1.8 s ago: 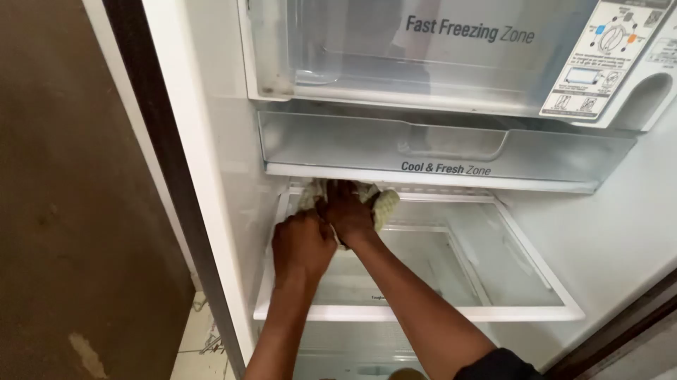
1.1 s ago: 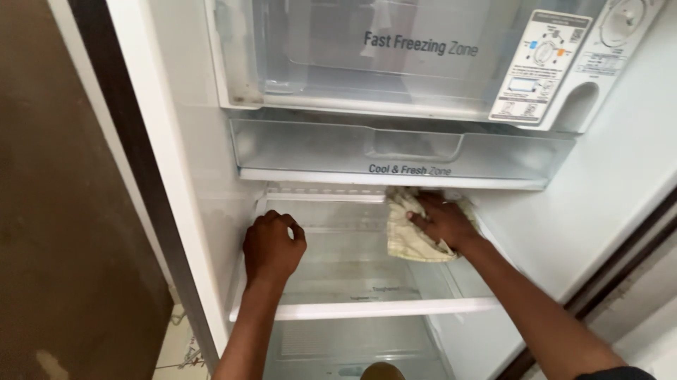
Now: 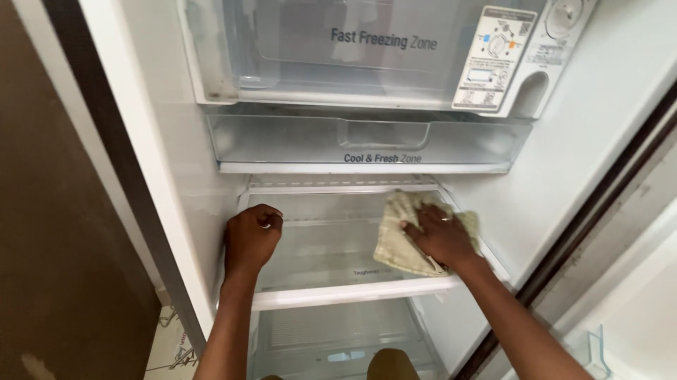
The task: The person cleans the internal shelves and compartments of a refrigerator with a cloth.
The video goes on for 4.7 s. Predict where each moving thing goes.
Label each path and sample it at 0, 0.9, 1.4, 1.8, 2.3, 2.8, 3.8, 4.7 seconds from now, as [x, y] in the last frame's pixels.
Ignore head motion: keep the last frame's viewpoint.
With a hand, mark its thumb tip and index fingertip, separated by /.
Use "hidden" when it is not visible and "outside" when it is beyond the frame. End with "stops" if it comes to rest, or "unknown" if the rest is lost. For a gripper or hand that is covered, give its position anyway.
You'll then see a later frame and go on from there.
pale green checked cloth: [421, 233] [394, 245] [332, 204] [283, 213] [375, 216] [336, 213] [394, 215] [295, 214]
left hand: [275, 218]/[279, 216] [276, 215]/[281, 212] [262, 197]/[240, 177] [258, 199]/[244, 181] [259, 205]/[243, 181] [255, 195]/[244, 183] [264, 219]/[263, 205] [261, 203]/[252, 191]
right hand: [402, 230]/[413, 213] [384, 236]/[395, 205] [318, 191]/[334, 183] [255, 221]/[250, 195] [362, 212]/[362, 190] [330, 209]/[323, 188] [378, 213]/[383, 193] [266, 226]/[269, 194]

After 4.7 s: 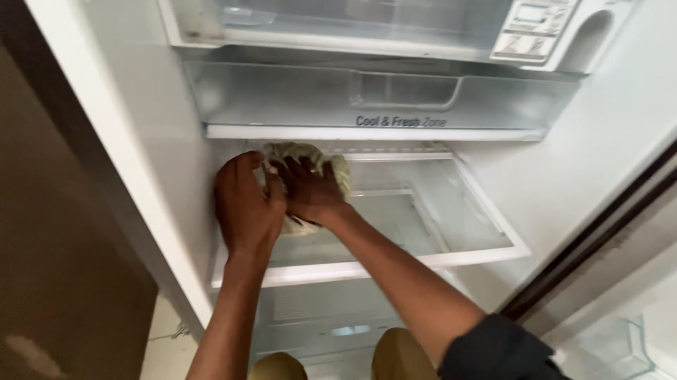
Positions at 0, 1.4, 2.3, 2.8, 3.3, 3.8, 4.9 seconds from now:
pale green checked cloth: [305, 184] [330, 282] [371, 217] [315, 245] [457, 233] [331, 237] [460, 224]
left hand: [270, 172]/[259, 158] [289, 187]/[265, 189] [288, 187]/[268, 168] [294, 189]/[281, 170] [296, 191]/[283, 172] [291, 195]/[280, 168] [302, 203]/[286, 176]
right hand: [274, 196]/[276, 160] [304, 300]/[303, 264] [348, 219]/[356, 190] [288, 258]/[289, 224] [432, 233]/[434, 204] [295, 240]/[311, 195] [441, 221]/[444, 195]

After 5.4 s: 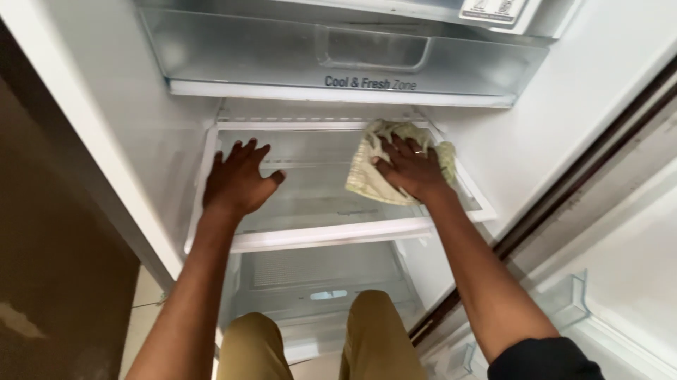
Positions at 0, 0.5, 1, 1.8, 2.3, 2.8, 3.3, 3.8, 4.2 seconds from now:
pale green checked cloth: [397, 164] [329, 205] [390, 185] [331, 200] [237, 195] [367, 201] [230, 212] [227, 155] [341, 150]
left hand: [282, 174]/[265, 145] [279, 175]/[266, 144] [281, 162]/[275, 142] [376, 200]/[349, 167] [278, 182]/[250, 155] [409, 205]/[394, 178] [253, 212]/[237, 182] [260, 141]/[248, 121] [383, 143]/[374, 127]
right hand: [375, 164]/[384, 140] [304, 216]/[303, 177] [358, 180]/[382, 154] [396, 166]/[395, 143] [392, 165]/[394, 143] [399, 169]/[394, 144] [395, 167]/[393, 147] [390, 168]/[385, 147] [387, 171]/[386, 150]

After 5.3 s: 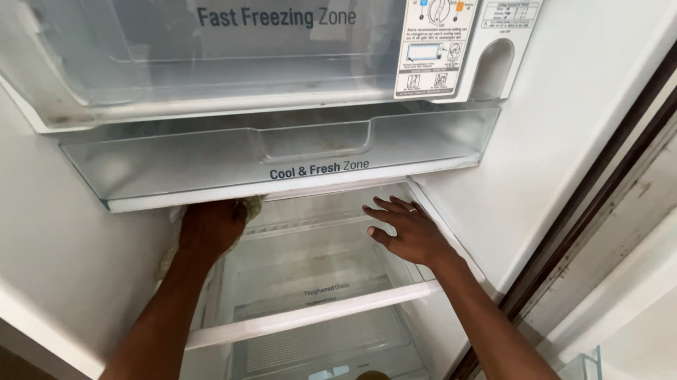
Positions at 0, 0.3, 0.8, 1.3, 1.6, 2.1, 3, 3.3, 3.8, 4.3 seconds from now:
pale green checked cloth: [209, 227] [215, 228] [220, 224] [312, 233] [239, 237] [260, 236] [209, 262] [324, 255] [225, 274] [256, 253]
left hand: [243, 208]/[236, 203] [253, 199]/[244, 199] [254, 203]/[244, 198] [354, 238]/[351, 215] [283, 227]/[270, 204] [307, 225]/[288, 204] [254, 248]/[230, 223] [370, 249]/[350, 219] [278, 273]/[266, 239] [311, 242]/[289, 214]
right hand: [369, 232]/[366, 210] [368, 231]/[366, 210] [364, 232]/[362, 211] [369, 232]/[373, 214] [393, 217]/[400, 203] [391, 222]/[396, 200] [405, 232]/[406, 210] [410, 235]/[405, 217] [419, 237]/[409, 225] [419, 229]/[410, 221]

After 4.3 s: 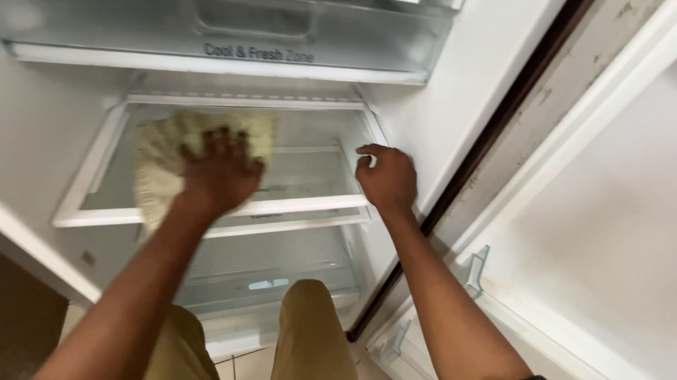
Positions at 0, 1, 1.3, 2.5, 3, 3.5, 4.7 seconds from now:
pale green checked cloth: [201, 164] [180, 152] [283, 184] [310, 175] [311, 175] [313, 175] [317, 174]
left hand: [260, 160]/[241, 132] [234, 155]/[223, 124] [334, 204]/[332, 169] [352, 209]/[363, 182] [350, 214]/[362, 174] [349, 207]/[359, 176] [343, 209]/[361, 180]
right hand: [366, 159]/[359, 150] [359, 146]/[366, 128] [365, 142]/[369, 124] stops

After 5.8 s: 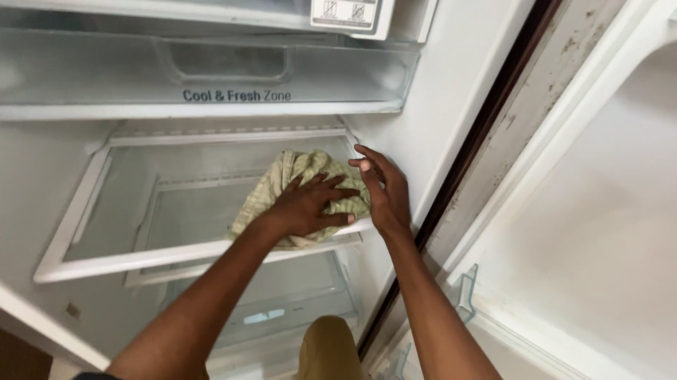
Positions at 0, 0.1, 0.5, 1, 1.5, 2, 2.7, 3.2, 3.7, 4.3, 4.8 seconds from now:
pale green checked cloth: [301, 197] [302, 191] [322, 203] [327, 162] [283, 151] [289, 150] [284, 148] [201, 153] [138, 159] [257, 156] [300, 146]
left hand: [350, 227]/[354, 196] [357, 214]/[354, 183] [377, 212]/[366, 183] [363, 179]/[355, 143] [321, 148]/[314, 146] [330, 148]/[333, 131] [323, 146]/[324, 131] [241, 151]/[242, 132] [189, 134]/[173, 130] [319, 142]/[307, 132] [331, 140]/[336, 123]
right hand: [362, 161]/[357, 145] [363, 159]/[356, 144] [360, 159]/[354, 146] [351, 167]/[357, 154] [355, 180]/[353, 170] [350, 181]/[353, 168] [336, 188]/[344, 166] [331, 187]/[340, 168] [337, 183]/[345, 164] [340, 180]/[348, 161] [344, 184]/[350, 164]

